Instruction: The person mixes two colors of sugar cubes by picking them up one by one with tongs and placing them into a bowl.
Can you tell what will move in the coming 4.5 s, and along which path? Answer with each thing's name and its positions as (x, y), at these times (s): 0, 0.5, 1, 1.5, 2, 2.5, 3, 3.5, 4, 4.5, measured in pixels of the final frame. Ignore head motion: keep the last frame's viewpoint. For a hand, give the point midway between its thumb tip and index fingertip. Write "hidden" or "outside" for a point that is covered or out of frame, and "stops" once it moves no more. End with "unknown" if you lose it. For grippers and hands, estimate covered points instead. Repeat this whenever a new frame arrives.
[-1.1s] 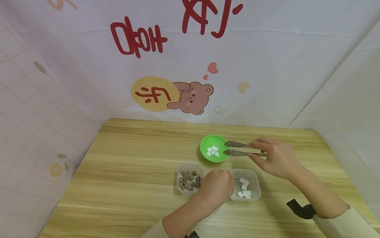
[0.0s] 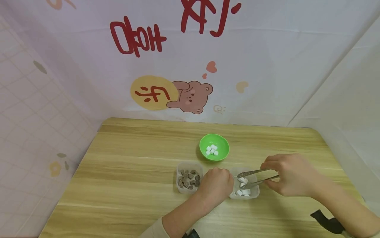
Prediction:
metal tongs: (260, 177) (253, 184) (252, 185) (258, 179) (255, 158) (240, 147) (252, 152) (262, 169) (254, 182) (249, 185)
white sugar cube: (239, 192) (239, 192) (238, 190) (239, 183) (234, 158) (212, 153) stops
right hand: (265, 178) (261, 186) (260, 186) (263, 182) (263, 161) (245, 149) (258, 154) (267, 169) (259, 183) (254, 187)

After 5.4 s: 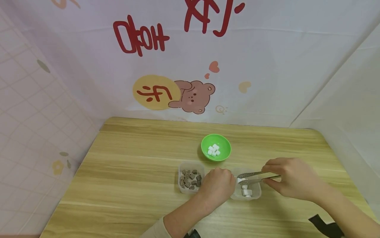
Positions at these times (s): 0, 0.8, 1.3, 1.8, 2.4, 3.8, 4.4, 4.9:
metal tongs: (259, 177) (250, 149) (243, 145) (254, 150) (263, 167) (254, 186) (262, 171) (249, 146)
white sugar cube: (239, 180) (228, 147) (215, 156) stops
white sugar cube: (245, 192) (245, 192) (245, 192) (245, 192) (245, 192) (243, 189) (243, 174) (226, 146)
right hand: (262, 179) (256, 151) (246, 146) (260, 152) (270, 169) (267, 188) (265, 173) (254, 148)

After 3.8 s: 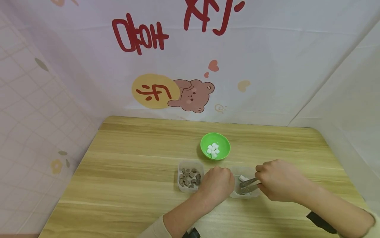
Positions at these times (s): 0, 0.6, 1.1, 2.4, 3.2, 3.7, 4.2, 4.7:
metal tongs: (253, 184) (261, 170) (249, 145) (262, 164) (254, 179) (251, 179) (251, 179) (257, 169)
white sugar cube: (243, 188) (243, 173) (225, 145) (220, 149) stops
white sugar cube: (243, 184) (243, 184) (243, 184) (243, 184) (243, 184) (242, 182) (240, 182) (238, 171)
right hand: (266, 186) (264, 172) (253, 147) (270, 166) (267, 183) (266, 180) (263, 181) (264, 171)

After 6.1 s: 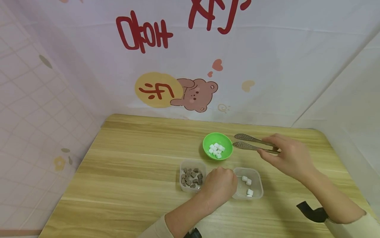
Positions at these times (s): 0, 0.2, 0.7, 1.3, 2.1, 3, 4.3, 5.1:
metal tongs: (255, 144) (261, 151) (267, 165) (264, 178) (254, 180) (261, 170) (253, 146) (266, 166)
white sugar cube: (245, 178) (245, 178) (245, 178) (245, 178) (244, 180) (242, 168) (219, 152) hidden
right hand: (263, 148) (269, 153) (276, 168) (276, 183) (270, 186) (270, 171) (261, 150) (274, 168)

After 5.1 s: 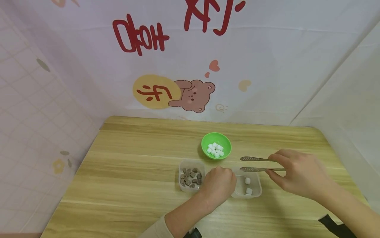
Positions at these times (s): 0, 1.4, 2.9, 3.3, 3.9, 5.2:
metal tongs: (263, 165) (250, 180) (245, 143) (240, 144) (257, 151) (251, 182)
white sugar cube: (248, 180) (248, 181) (224, 144) (217, 149) hidden hidden
right hand: (271, 167) (269, 181) (253, 148) (245, 147) (264, 153) (269, 180)

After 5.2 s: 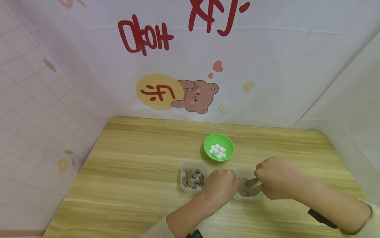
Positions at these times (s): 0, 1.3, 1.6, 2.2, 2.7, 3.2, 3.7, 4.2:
metal tongs: (255, 185) (264, 168) (261, 157) (246, 145) (256, 149) (265, 158) (263, 173) (257, 183)
white sugar cube: (249, 188) (245, 170) (240, 159) (221, 150) hidden hidden hidden hidden
right hand: (273, 183) (269, 171) (268, 160) (253, 147) (262, 150) (272, 160) (273, 177) (275, 180)

